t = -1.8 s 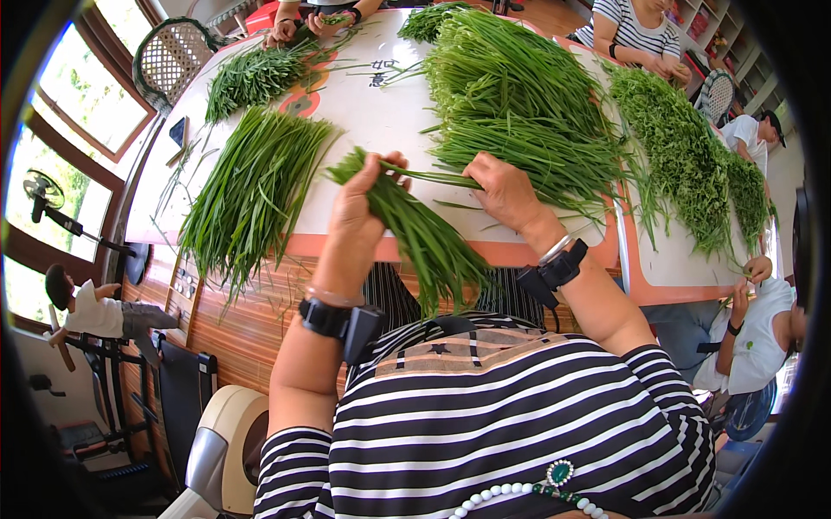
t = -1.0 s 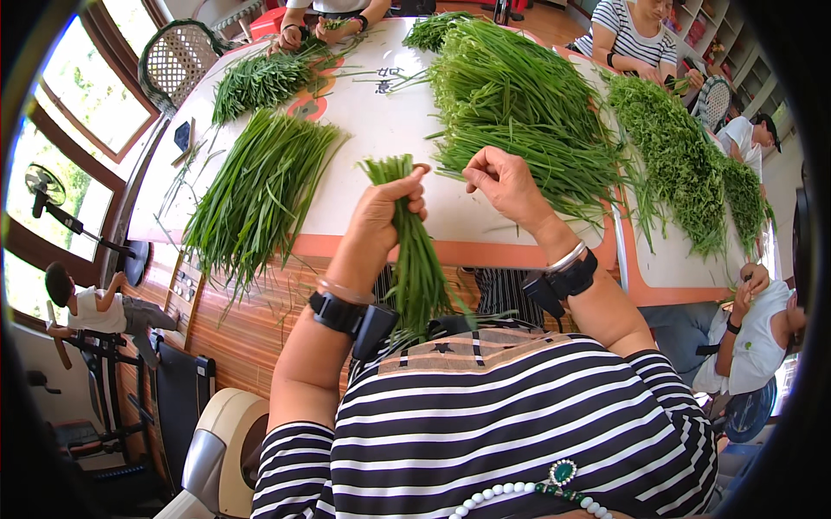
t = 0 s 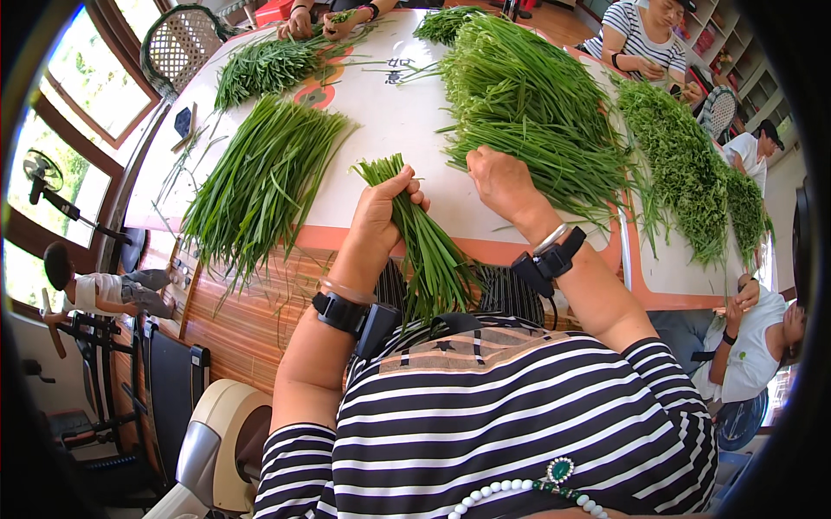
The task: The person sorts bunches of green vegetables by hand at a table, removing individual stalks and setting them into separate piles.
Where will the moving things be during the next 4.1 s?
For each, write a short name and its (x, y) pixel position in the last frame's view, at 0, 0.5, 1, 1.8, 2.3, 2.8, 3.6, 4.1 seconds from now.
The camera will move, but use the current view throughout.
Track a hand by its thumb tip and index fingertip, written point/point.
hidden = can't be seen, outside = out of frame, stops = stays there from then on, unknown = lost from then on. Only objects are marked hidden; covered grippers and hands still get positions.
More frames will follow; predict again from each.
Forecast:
left hand: (406, 166)/(410, 171) (422, 167)/(426, 170) stops
right hand: (481, 172)/(481, 172) (471, 166)/(476, 169) (465, 213)/(462, 210) (477, 161)/(482, 158) (445, 183)/(452, 180) (445, 177)/(455, 181) (494, 174)/(500, 173) (479, 179)/(478, 175)

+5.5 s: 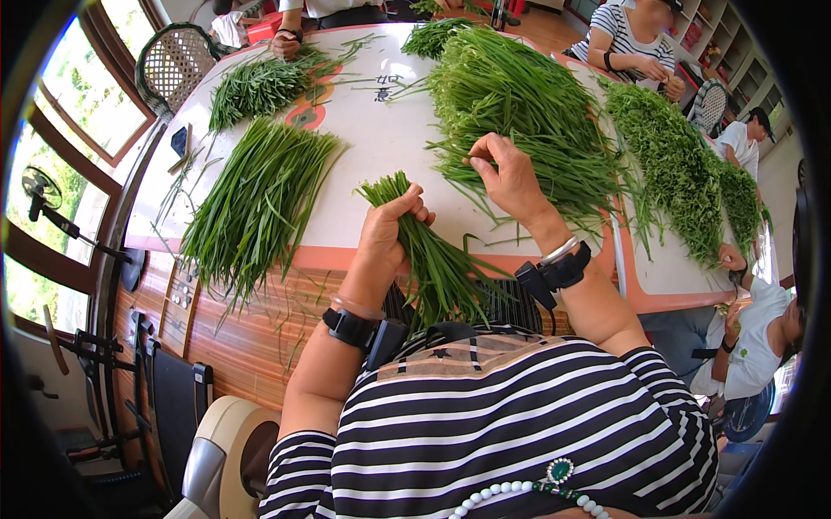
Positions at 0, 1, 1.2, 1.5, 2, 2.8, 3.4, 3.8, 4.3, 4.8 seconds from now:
thick bunch of green chives: (422, 243) (370, 257) (396, 262) (420, 256) (394, 252) (399, 248) (408, 253) (430, 244) (433, 247) (419, 251)
left hand: (415, 184)/(417, 190) (350, 190)/(357, 192) (391, 193)/(402, 195) (425, 192)/(431, 190) (383, 184)/(387, 195) (391, 189)/(400, 195) (405, 187)/(406, 196) (430, 182)/(436, 179) (416, 186)/(426, 190) (406, 190)/(405, 197)
right hand: (474, 164)/(476, 156) (499, 186)/(497, 180) (478, 195)/(479, 191) (449, 198)/(452, 195) (478, 178)/(480, 172) (466, 203)/(469, 197) (489, 155)/(492, 153) (468, 162)/(467, 157) (436, 194)/(436, 188) (476, 178)/(479, 174)

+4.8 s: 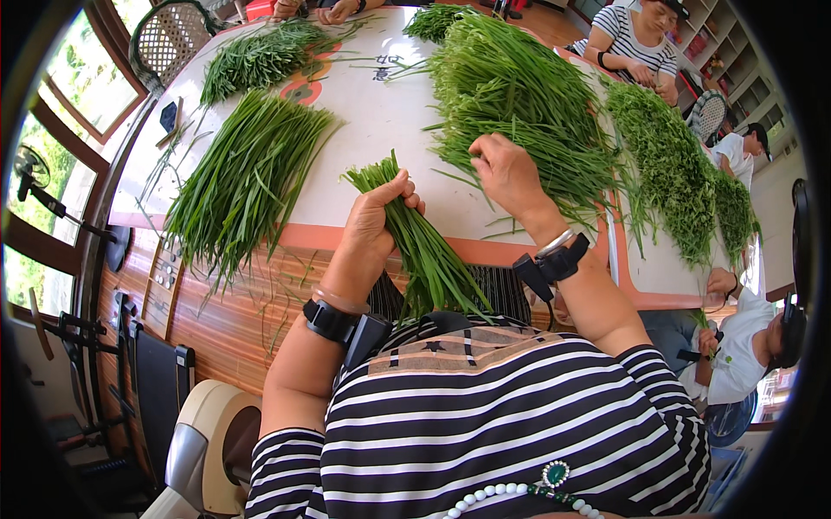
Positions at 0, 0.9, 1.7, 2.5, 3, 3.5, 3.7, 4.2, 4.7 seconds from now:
thick bunch of green chives: (412, 234) (429, 226) (405, 232) (417, 237) (413, 229) (426, 231) (426, 236) (404, 235) (418, 233)
left hand: (402, 170)/(400, 177) (424, 164)/(428, 161) (393, 168)/(396, 171) (416, 170)/(419, 180) (405, 169)/(420, 178) (425, 173)/(428, 179) (419, 171)/(427, 183) (398, 168)/(398, 176) (422, 175)/(422, 177)
right hand: (473, 163)/(477, 159) (442, 164)/(445, 160) (471, 174)/(477, 172) (448, 171)/(455, 169) (463, 163)/(467, 161) (445, 170)/(447, 169) (441, 185)/(436, 177) (478, 171)/(482, 175) (452, 177)/(456, 175)

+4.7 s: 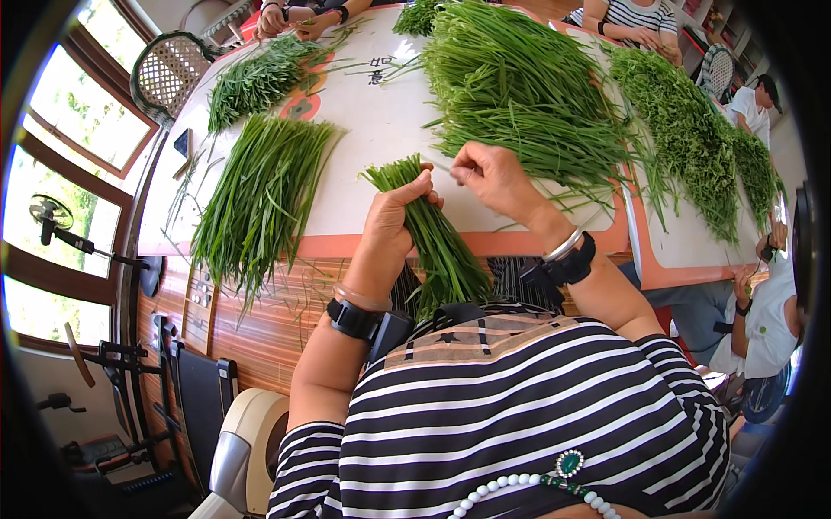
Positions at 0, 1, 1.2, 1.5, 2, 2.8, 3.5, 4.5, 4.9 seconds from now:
thick bunch of green chives: (428, 230) (414, 235) (425, 218) (433, 232) (358, 233) (364, 233) (291, 301) (245, 188) (255, 185)
left hand: (424, 172)/(426, 174) (409, 177)/(410, 180) (424, 158)/(428, 158) (426, 175)/(433, 173) (337, 180)/(342, 180) (352, 180)/(357, 184) (250, 241)/(259, 242) (291, 138)/(247, 123) (285, 137)/(234, 106)
right hand: (455, 170)/(459, 167) (483, 141)/(486, 142) (463, 145)/(461, 131) (445, 179)/(443, 160) (497, 236)/(475, 218) (485, 188)/(473, 182) (487, 168)/(479, 166) (494, 174)/(485, 172) (486, 173)/(479, 172)

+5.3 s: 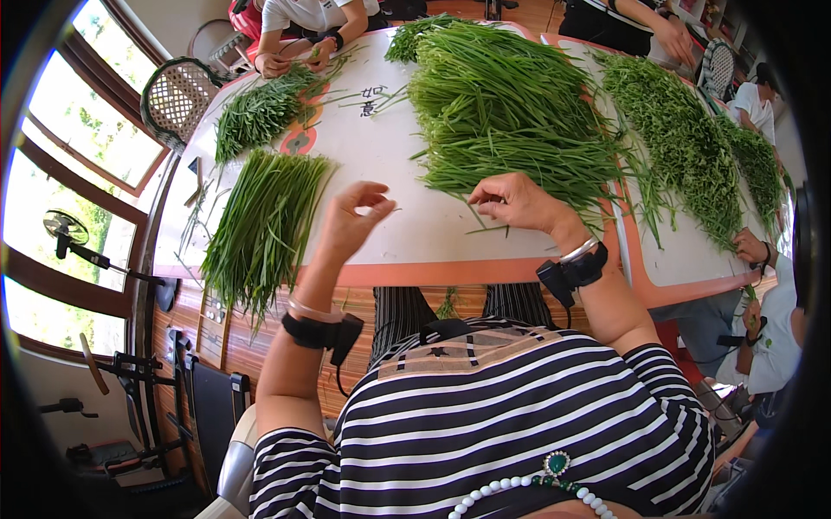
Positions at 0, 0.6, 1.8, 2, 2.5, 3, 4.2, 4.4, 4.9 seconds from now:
thin bunch of green chives: hidden hidden hidden hidden (443, 213) (418, 221) (402, 224) (404, 230) (358, 232)
left hand: (391, 204)/(387, 190) (460, 238)/(455, 232) (460, 234)/(459, 218) (457, 237)/(455, 232) (432, 212)/(441, 206) (397, 204)/(410, 204) (389, 193)/(406, 187) (392, 192)/(409, 181) (313, 207)/(322, 214)
right hand: (480, 208)/(474, 203) (515, 161)/(516, 154) (509, 153)/(510, 146) (490, 182)/(488, 171) (454, 220)/(457, 215) (455, 233)/(463, 233) (467, 152)/(470, 148) (448, 185)/(450, 183) (500, 167)/(500, 165)

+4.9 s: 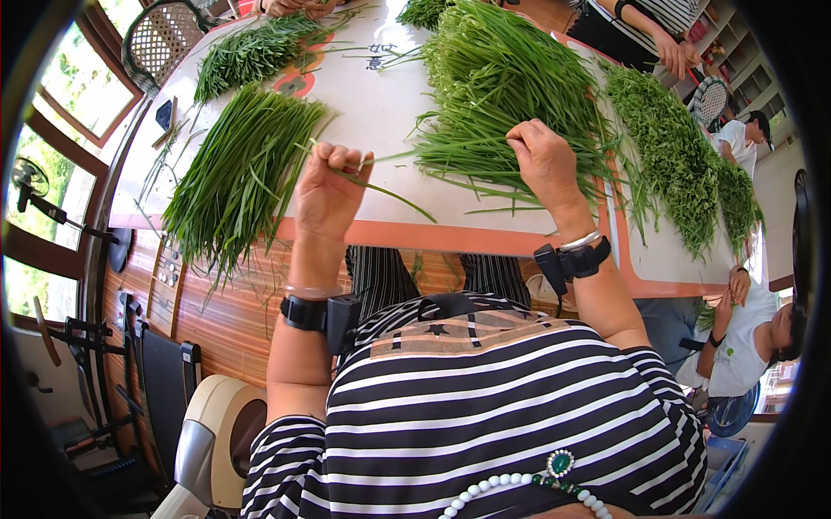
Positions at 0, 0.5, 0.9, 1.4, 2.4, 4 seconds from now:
thin bunch of green chives: (360, 182) (411, 215) (398, 209) (418, 217) (418, 209) (436, 205)
left hand: (312, 148)/(322, 156) (414, 158)/(424, 168) (389, 157)/(401, 164) (421, 160)/(432, 166) (422, 154)/(423, 163) (439, 149)/(457, 157)
right hand: (514, 139)/(514, 137) (484, 168)/(487, 164) (466, 185)/(470, 182) (457, 178)/(464, 175) (472, 124)/(477, 119) (493, 143)/(496, 139)

